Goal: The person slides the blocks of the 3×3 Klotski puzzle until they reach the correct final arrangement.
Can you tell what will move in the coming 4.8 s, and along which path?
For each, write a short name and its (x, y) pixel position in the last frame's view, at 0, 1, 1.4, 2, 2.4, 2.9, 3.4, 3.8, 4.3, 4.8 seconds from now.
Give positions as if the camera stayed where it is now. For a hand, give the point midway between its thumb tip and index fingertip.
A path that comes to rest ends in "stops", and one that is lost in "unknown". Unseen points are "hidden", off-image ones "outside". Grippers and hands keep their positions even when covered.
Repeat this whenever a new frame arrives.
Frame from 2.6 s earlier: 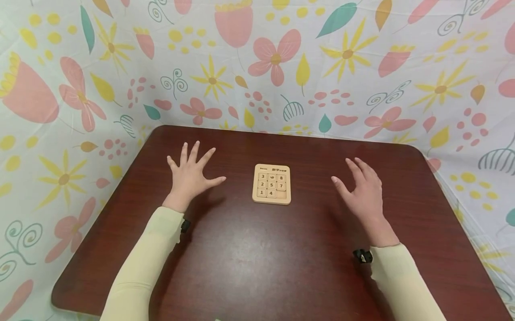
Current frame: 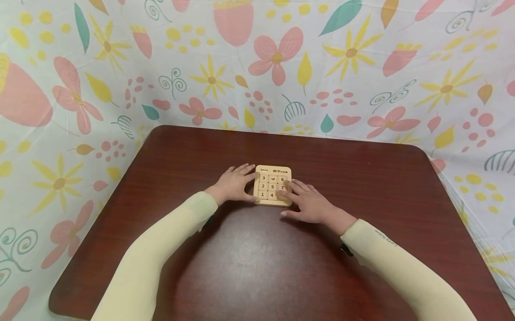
right hand: (288, 202) (287, 205) (293, 205) (295, 205) (283, 204) (275, 204) unknown

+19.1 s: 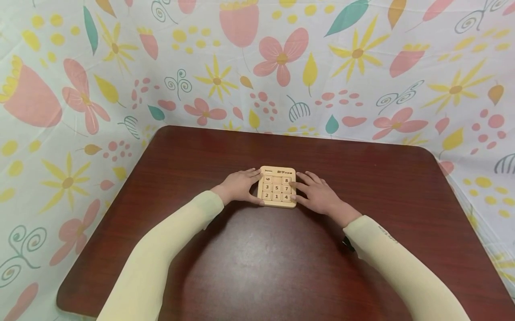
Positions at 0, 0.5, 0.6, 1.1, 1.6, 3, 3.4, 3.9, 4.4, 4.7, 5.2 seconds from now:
right hand: (299, 190) (297, 189) (298, 190) (295, 189) (292, 189) (291, 188) (297, 194) stops

